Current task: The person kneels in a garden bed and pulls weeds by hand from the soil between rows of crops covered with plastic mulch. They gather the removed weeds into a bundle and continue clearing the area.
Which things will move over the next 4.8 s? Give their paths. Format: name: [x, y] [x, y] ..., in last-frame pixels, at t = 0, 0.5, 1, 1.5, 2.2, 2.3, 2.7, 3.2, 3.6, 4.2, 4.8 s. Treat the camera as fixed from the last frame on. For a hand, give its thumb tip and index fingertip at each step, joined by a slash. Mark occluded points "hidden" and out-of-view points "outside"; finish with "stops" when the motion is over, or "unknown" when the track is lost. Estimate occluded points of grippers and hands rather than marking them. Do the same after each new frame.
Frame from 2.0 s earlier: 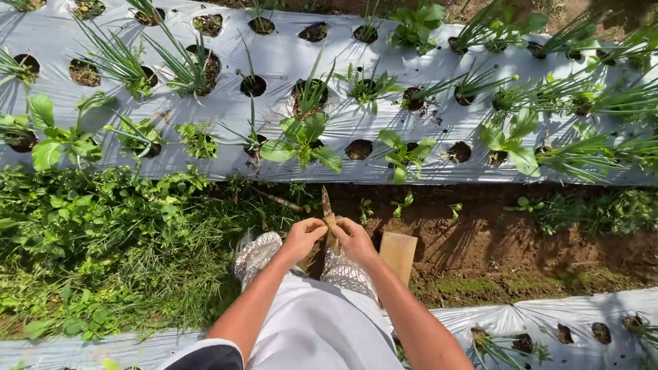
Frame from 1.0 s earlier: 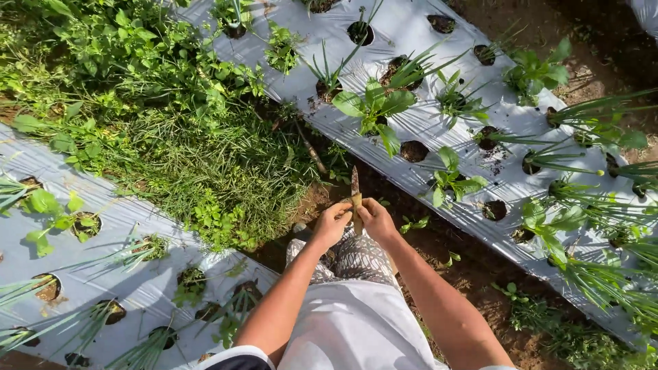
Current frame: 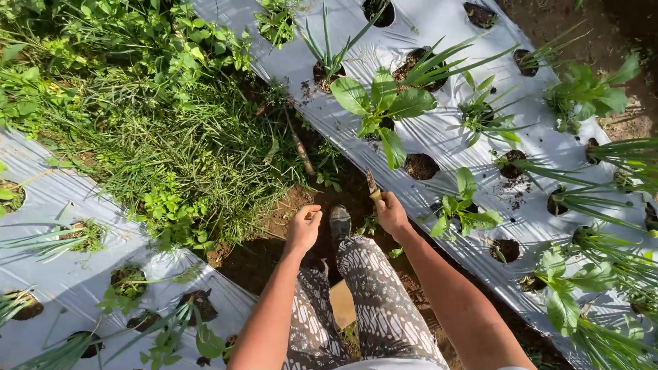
small knife with wooden handle: [374, 191] [352, 165] [345, 138] [352, 138] [351, 145] [351, 146] [351, 151] [347, 163] [344, 159] stops
left hand: [320, 212]/[319, 208] [323, 183]/[322, 180] [313, 158]/[315, 158] [313, 165]/[315, 165] [328, 169]/[325, 155] [335, 164]/[330, 151] [332, 147]/[328, 150] [330, 159]/[329, 163] [328, 159]/[326, 160] [328, 156]/[325, 159] [320, 158]/[317, 151]
right hand: [379, 201]/[375, 200] [357, 172]/[355, 172] [347, 147]/[346, 142] [358, 149]/[357, 142] [353, 154]/[356, 145] [353, 155]/[357, 146] [354, 160]/[356, 153] [349, 172]/[347, 162] [348, 170]/[344, 159] stops

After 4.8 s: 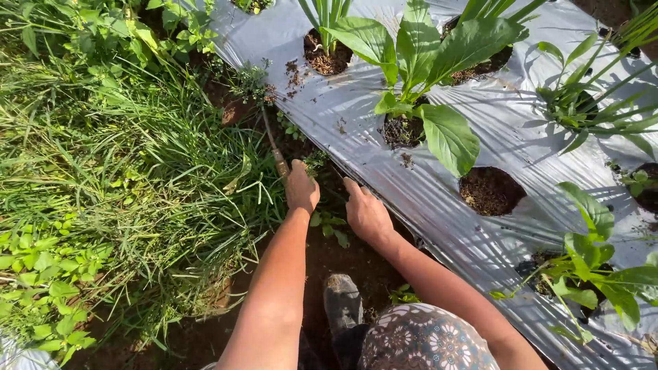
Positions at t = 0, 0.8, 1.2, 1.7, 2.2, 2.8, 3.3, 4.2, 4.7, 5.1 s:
small knife with wooden handle: [343, 178] [341, 175] [334, 173] [331, 173] [337, 174] [332, 170] [338, 172] [346, 197] [341, 200] [350, 195]
bunch of green weeds: [313, 163] [310, 169] [312, 169] [315, 174] [320, 174] [315, 173] [314, 169] [322, 186] [304, 180] [308, 183]
left hand: [307, 177]/[302, 168] [310, 165]/[307, 169] [310, 168]/[309, 171] [312, 171]/[311, 175] [319, 167]/[306, 164] [311, 175]/[311, 171] [312, 171]/[308, 157] [320, 191]/[315, 185] [303, 189]/[294, 182] [317, 187]/[305, 182]
right hand: [351, 202]/[346, 180] [348, 198]/[341, 173] [345, 195]/[335, 175] [341, 194]/[333, 171] [353, 197]/[339, 189] [338, 193]/[331, 172] [350, 196]/[340, 182] [353, 210]/[346, 190] [349, 212]/[343, 193] [359, 210]/[353, 189]

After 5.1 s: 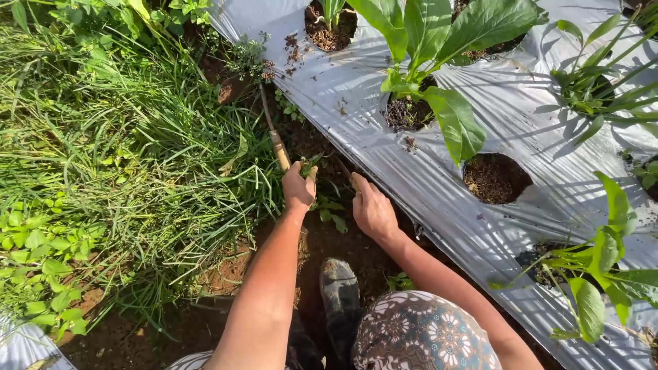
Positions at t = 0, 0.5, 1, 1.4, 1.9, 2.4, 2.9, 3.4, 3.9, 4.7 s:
small knife with wooden handle: [351, 178] [360, 175] [351, 178] [334, 178] [308, 169] [275, 151] [285, 150] [231, 182] [234, 161] [283, 223]
hand hoe with wooden handle: [273, 133] [273, 133] [273, 133] [273, 133] [273, 133] [276, 128] [286, 127] [236, 158] [216, 185] [210, 188]
bunch of green weeds: [307, 165] [340, 169] [289, 155] [249, 170] [226, 184] [230, 187] [229, 201] [204, 212] [214, 196] [270, 182]
left hand: [317, 169]/[304, 164] [341, 177]/[336, 163] [293, 155]/[287, 150] [258, 172]/[246, 169] [236, 188]/[224, 181] [238, 193]/[232, 187] [237, 204]/[231, 196] [209, 212]/[202, 208] [221, 204]/[218, 199] [258, 179]/[260, 188]
right hand: [360, 194]/[354, 172] [367, 194]/[361, 169] [359, 195]/[353, 172] [342, 194]/[336, 171] [308, 190]/[318, 189] [275, 170]/[285, 168] [277, 164]/[289, 162] [235, 203]/[247, 197] [241, 178]/[257, 183] [288, 232]/[285, 232]

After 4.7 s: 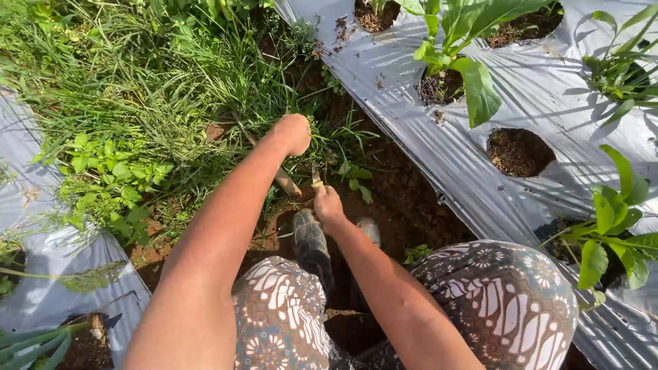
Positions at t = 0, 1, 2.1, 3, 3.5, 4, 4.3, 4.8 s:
small knife with wooden handle: [317, 181] [331, 187] [337, 181] [342, 173] stops
bunch of green weeds: [311, 139] [329, 158] [320, 163] stops
left hand: [302, 135]/[302, 143] [326, 158]/[326, 145] [313, 170]/[315, 172] [321, 171]/[321, 168] [316, 171]/[319, 175] stops
right hand: [321, 188]/[317, 191] [331, 186]/[334, 185] [338, 180]/[336, 180] [341, 182]/[340, 170] stops

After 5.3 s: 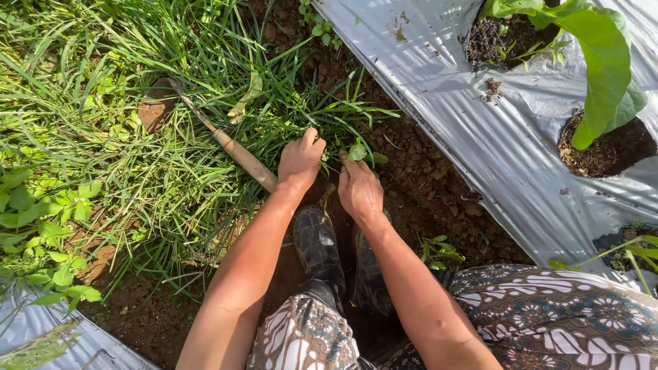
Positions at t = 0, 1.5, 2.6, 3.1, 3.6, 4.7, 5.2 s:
bunch of green weeds: [322, 147] [311, 142] [316, 125] [311, 125] [310, 124] [324, 128] [315, 125]
left hand: [313, 152]/[316, 154] [307, 154]/[308, 146] [321, 130]/[308, 123] [318, 135]/[303, 126] [316, 134]/[299, 123] [326, 140]/[318, 130] [318, 144]/[312, 136]
right hand: [345, 171]/[341, 157] [345, 178]/[344, 166] [339, 173]/[334, 175] [333, 169]/[330, 178] [331, 170]/[331, 165] [338, 177]/[335, 172] [337, 176]/[334, 180]

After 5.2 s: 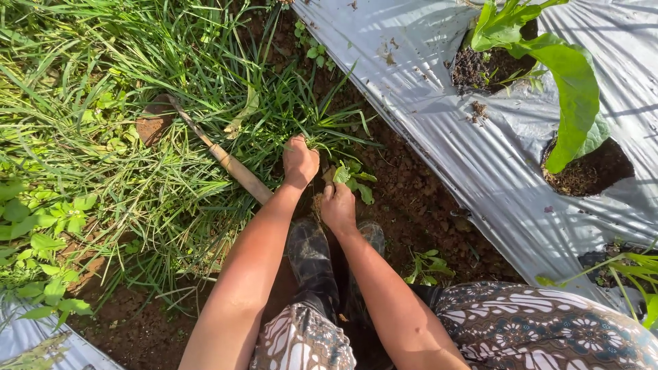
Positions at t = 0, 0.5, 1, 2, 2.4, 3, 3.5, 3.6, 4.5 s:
small knife with wooden handle: [329, 176] [327, 172] [319, 176] [335, 187] [340, 165] [358, 164] [358, 159] [356, 157] [351, 154]
bunch of green weeds: [311, 137] [309, 135] [306, 133] [321, 139] [306, 127] [315, 140] [315, 141] [315, 141] [294, 125]
left hand: [314, 156]/[308, 148] [312, 160]/[306, 150] [312, 157]/[302, 147] [324, 153]/[311, 146] [310, 141]/[296, 143] [322, 154]/[304, 149] [317, 154]/[308, 151] [317, 155]/[307, 151] [299, 146]/[289, 143]
right hand: [332, 187]/[329, 191] [326, 183]/[324, 191] [321, 187]/[326, 168] [334, 199]/[343, 177] [350, 186]/[347, 162] [364, 176]/[359, 159] [365, 172]/[355, 157] [364, 170]/[354, 156] [357, 170]/[351, 153]

